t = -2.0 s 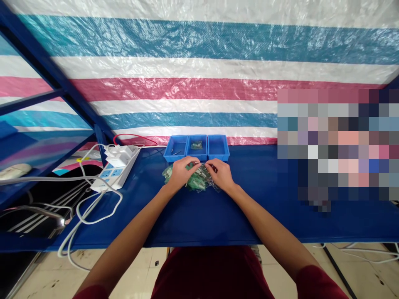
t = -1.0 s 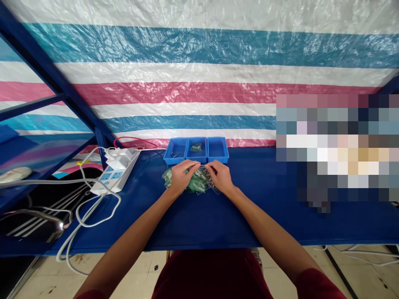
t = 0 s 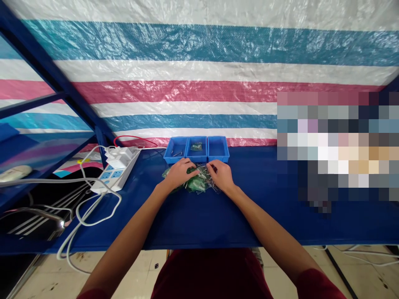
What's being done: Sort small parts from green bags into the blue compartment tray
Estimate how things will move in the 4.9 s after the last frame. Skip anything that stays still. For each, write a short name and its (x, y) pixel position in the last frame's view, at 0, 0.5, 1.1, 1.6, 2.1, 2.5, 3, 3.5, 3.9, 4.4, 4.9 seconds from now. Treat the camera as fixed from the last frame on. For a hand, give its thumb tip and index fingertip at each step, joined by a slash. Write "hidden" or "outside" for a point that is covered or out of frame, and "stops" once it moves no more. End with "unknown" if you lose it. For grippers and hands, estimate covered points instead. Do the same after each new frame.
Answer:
left hand: (199, 171)/(195, 170) (200, 171)/(195, 171) (194, 162)/(192, 165) (197, 162)/(195, 161) (197, 163)/(194, 169) (198, 163)/(197, 168) (201, 166)/(199, 170) (198, 162)/(196, 175) (199, 163)/(197, 158) (199, 164)/(197, 167) (191, 156)/(192, 155)
right hand: (207, 164)/(206, 169) (207, 164)/(206, 169) (209, 162)/(207, 165) (204, 164)/(207, 172) (205, 165)/(205, 169) (205, 166)/(205, 170) (206, 164)/(207, 170) (209, 166)/(203, 160) (208, 163)/(206, 169) (206, 165)/(206, 170) (209, 165)/(204, 155)

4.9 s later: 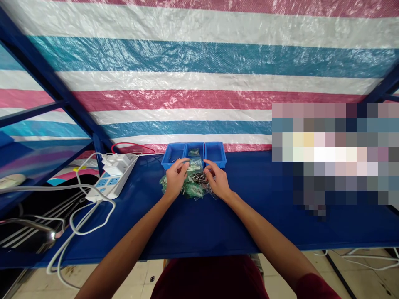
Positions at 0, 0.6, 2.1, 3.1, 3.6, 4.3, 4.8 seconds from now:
small green plastic bag: (195, 164) (195, 154) stops
left hand: (189, 162)/(190, 160) (186, 165)/(188, 165) (197, 172)/(196, 174) (198, 170)/(198, 172) (193, 168)/(195, 171) (193, 166)/(196, 164) (197, 169)/(196, 163)
right hand: (206, 170)/(202, 161) (207, 170)/(201, 169) (203, 171)/(201, 172) stops

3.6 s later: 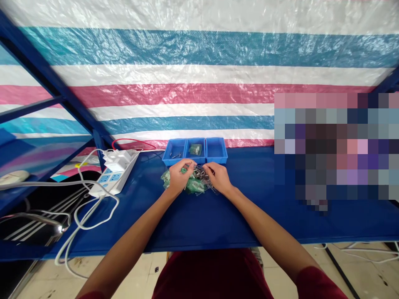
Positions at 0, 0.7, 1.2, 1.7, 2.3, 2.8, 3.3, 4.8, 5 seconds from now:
left hand: (194, 164)/(195, 166) (193, 162)/(197, 160) (197, 164)/(197, 158) (193, 162)/(196, 166) (193, 162)/(195, 169) (194, 162)/(197, 161) (199, 166)/(197, 155) (198, 164)/(193, 177) (197, 163)/(193, 178)

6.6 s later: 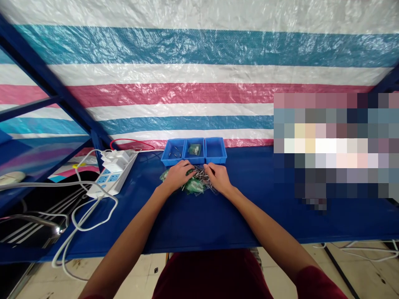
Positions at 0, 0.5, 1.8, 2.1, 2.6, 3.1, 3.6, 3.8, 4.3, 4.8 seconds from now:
left hand: (196, 171)/(194, 170) (195, 168)/(196, 168) (201, 170)/(202, 166) (196, 167)/(199, 164) (193, 167)/(196, 164) (193, 167)/(194, 167) (194, 166)/(198, 164) (197, 167)/(198, 158) (194, 169)/(200, 164) (196, 167)/(198, 169)
right hand: (205, 166)/(207, 175) (205, 165)/(203, 166) (205, 165)/(203, 169) (207, 164)/(203, 164) (209, 163)/(203, 165) (208, 164)/(202, 166) (207, 165)/(202, 168) stops

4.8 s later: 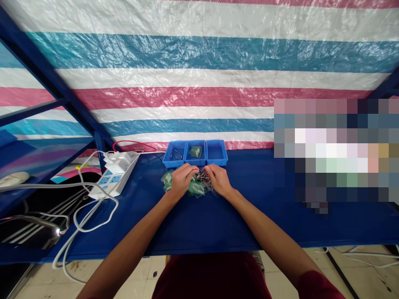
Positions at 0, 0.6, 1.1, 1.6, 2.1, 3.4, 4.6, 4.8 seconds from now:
small metal pins: (198, 169) (194, 166) (189, 164) (192, 164) (195, 165) hidden hidden hidden
left hand: (197, 169)/(200, 171) (192, 167)/(195, 164) (188, 164)/(189, 162) (197, 166)/(194, 158) (193, 165)/(198, 163) (189, 165)/(190, 165) (194, 172)/(192, 173) (196, 173)/(193, 174)

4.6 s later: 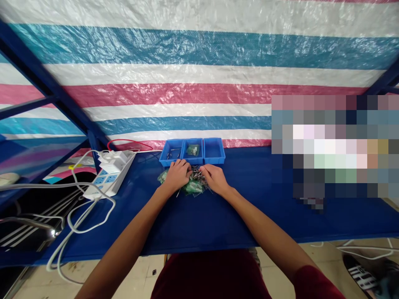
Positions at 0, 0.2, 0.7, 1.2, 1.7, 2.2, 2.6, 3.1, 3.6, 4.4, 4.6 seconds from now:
left hand: (191, 171)/(190, 171) (193, 172)/(190, 172) (192, 168)/(190, 170) (195, 168)/(195, 170) (198, 169)/(200, 167) (194, 167)/(198, 165) (191, 164)/(194, 159) (198, 167)/(198, 156) (195, 167)/(199, 167) (195, 167)/(196, 165) (192, 165)/(191, 161)

